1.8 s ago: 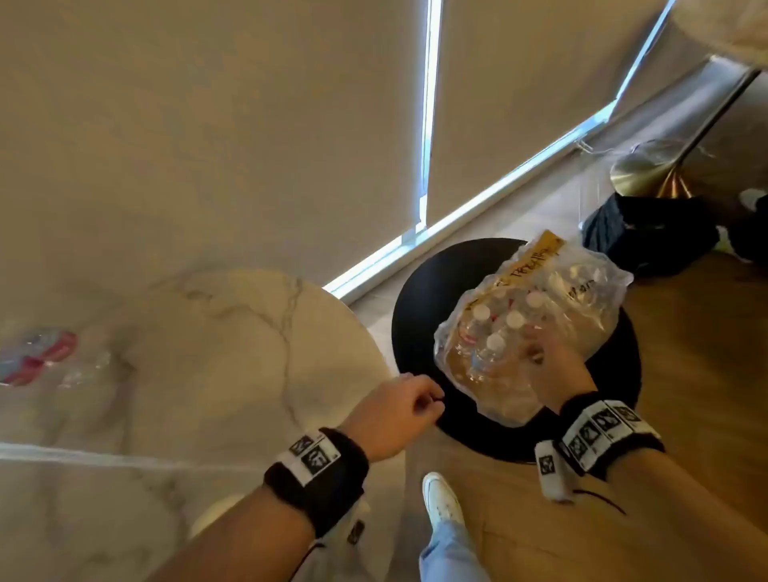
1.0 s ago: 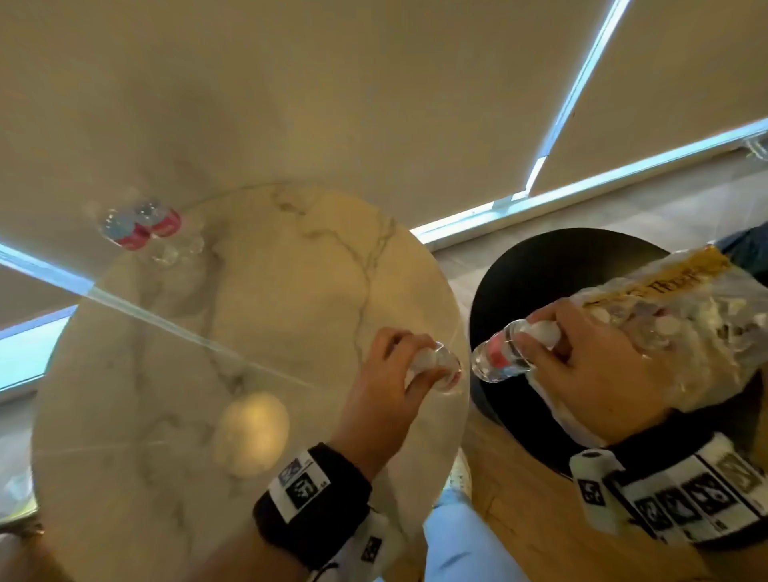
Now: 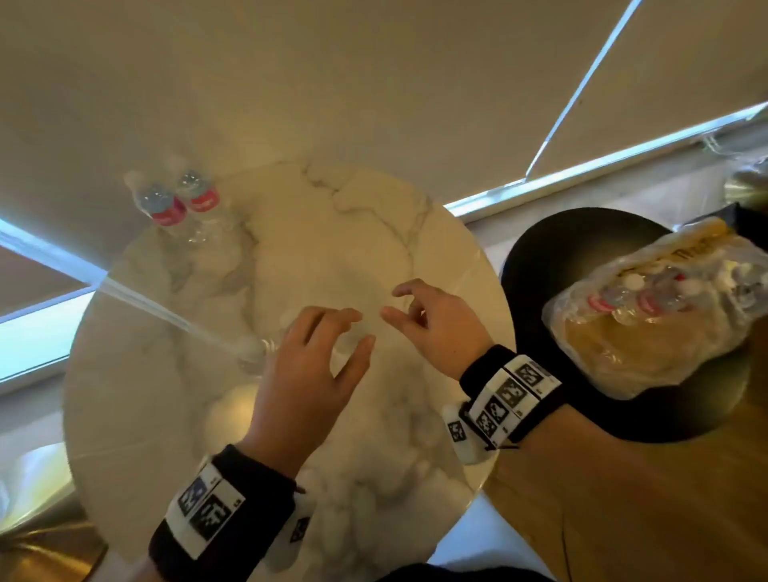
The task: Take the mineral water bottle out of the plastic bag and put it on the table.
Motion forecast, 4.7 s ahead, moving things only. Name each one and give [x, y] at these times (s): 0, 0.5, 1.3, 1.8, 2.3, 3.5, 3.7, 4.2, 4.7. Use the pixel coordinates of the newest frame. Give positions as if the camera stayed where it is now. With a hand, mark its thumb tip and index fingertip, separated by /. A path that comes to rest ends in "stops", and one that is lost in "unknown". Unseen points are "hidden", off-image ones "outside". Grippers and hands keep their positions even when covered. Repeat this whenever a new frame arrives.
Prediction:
small clear water bottle: hidden [618, 297] [595, 312] [335, 375] [325, 381] stops
small clear water bottle: hidden [666, 301] [654, 309] [379, 363] [369, 372] stops
small clear water bottle: hidden hidden hidden hidden hidden [635, 291] [635, 310] [486, 379] [354, 430]
small clear water bottle: hidden hidden hidden hidden hidden [674, 303] [665, 316] [543, 359] [404, 406]
left hand: [369, 342]/[360, 319] [655, 320]/[643, 304] [646, 314]/[620, 286] [361, 378]/[340, 353] [349, 407]/[319, 371] [664, 298]/[659, 289] [662, 321]/[651, 290] [519, 400]/[499, 357] [390, 439]/[343, 406]
right hand: [384, 312]/[393, 295] [655, 315]/[654, 322] [642, 308]/[662, 291] [365, 386]/[375, 346] [386, 380]/[402, 332] [656, 312]/[654, 312] [639, 331]/[650, 318] [529, 381]/[532, 343] [392, 439]/[393, 384]

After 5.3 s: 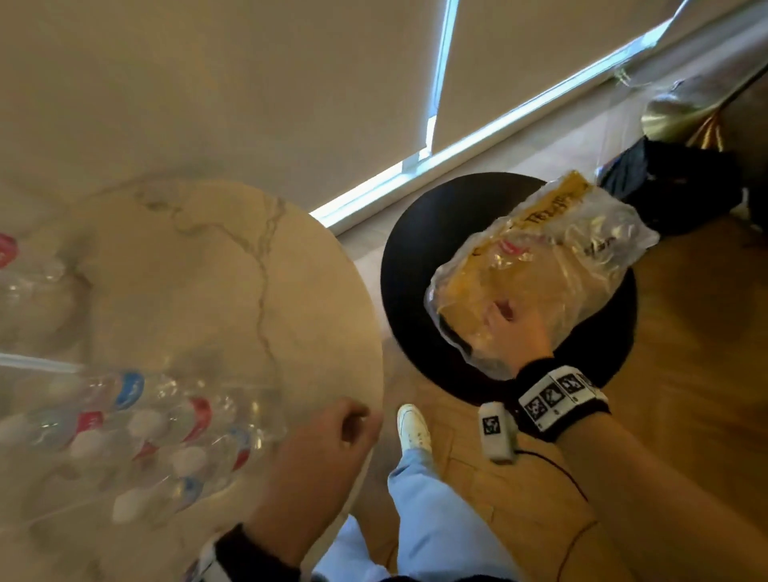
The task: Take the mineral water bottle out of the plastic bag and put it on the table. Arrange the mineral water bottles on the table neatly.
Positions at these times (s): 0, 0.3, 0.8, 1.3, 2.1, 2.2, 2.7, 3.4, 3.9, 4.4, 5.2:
small clear water bottle: [58, 427] [58, 427] [58, 427] [58, 427] [58, 427] [58, 427] [58, 427] [37, 241] [46, 241] [23, 224] [23, 224]
small clear water bottle: [118, 391] [118, 391] [118, 391] [118, 391] [118, 391] [118, 391] [118, 391] [53, 213] [45, 215] [34, 209] [34, 209]
small clear water bottle: [110, 446] [110, 446] [110, 446] [110, 446] [110, 446] [110, 446] [110, 446] [110, 446] [110, 446] [110, 446] outside
small clear water bottle: [180, 420] [180, 420] [180, 420] [180, 420] [180, 420] [180, 420] [180, 420] [180, 420] [180, 420] [180, 420] outside
small clear water bottle: hidden hidden [485, 285] [479, 347] [317, 459] [337, 456] [350, 439] stops
small clear water bottle: hidden hidden [525, 264] [514, 319] [351, 419] [361, 413] [371, 407] stops
left hand: [382, 421]/[377, 423] [509, 288]/[507, 297] [527, 258]/[520, 259] [520, 320]/[509, 290] [269, 518]/[220, 477] [260, 552]/[208, 496] [6, 445]/outside outside outside [43, 387]/[58, 376] outside
right hand: [486, 303]/[483, 311] [545, 267]/[540, 270] [534, 246]/[532, 248] [522, 312]/[517, 272] [267, 500]/[263, 441] [264, 519]/[256, 434] outside/[36, 379] [17, 188]/[2, 186] [23, 203]/outside [53, 417]/[71, 389] outside

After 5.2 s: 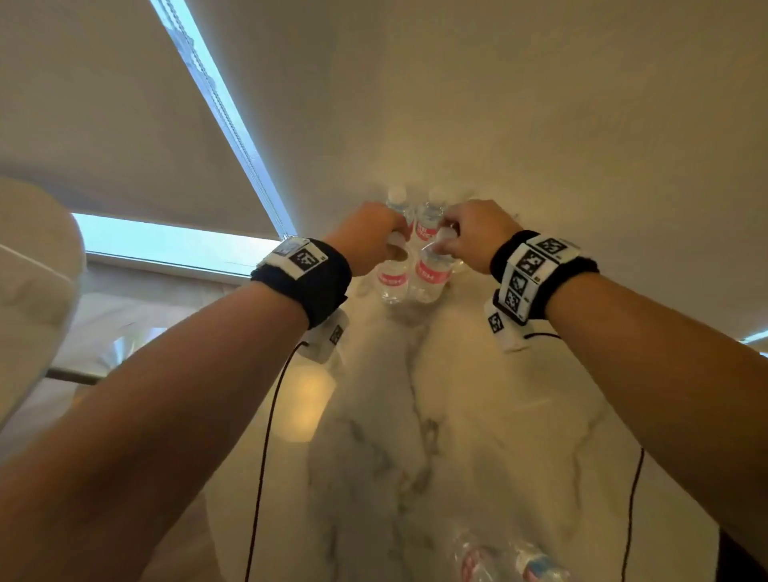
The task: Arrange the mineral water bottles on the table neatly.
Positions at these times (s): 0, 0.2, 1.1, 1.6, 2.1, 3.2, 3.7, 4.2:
small clear water bottle: [392, 269] [392, 255] [389, 249] stops
small clear water bottle: [433, 266] [426, 253] stops
small clear water bottle: [490, 573] [490, 573] [490, 573] [478, 463] [466, 281] [453, 254] stops
small clear water bottle: outside outside outside [545, 479] [504, 278] [505, 268] [505, 268] hidden
small clear water bottle: [475, 560] [475, 560] [475, 560] [475, 560] [475, 560] [475, 560] [510, 452] [500, 275]
small clear water bottle: [536, 565] [536, 565] [536, 565] [536, 565] [536, 565] [536, 565] [565, 411] [522, 233]
left hand: [404, 252]/[405, 233] [401, 236]/[400, 220] outside/[530, 565] [517, 476]/[501, 440] [492, 256]/[475, 249] outside [594, 516]/[586, 475] [572, 260]/[558, 234]
right hand: [433, 249]/[442, 242] [426, 234]/[431, 225] outside [581, 505]/[558, 470] [530, 266]/[508, 252] outside [630, 452]/[634, 429] [561, 213]/[571, 202]

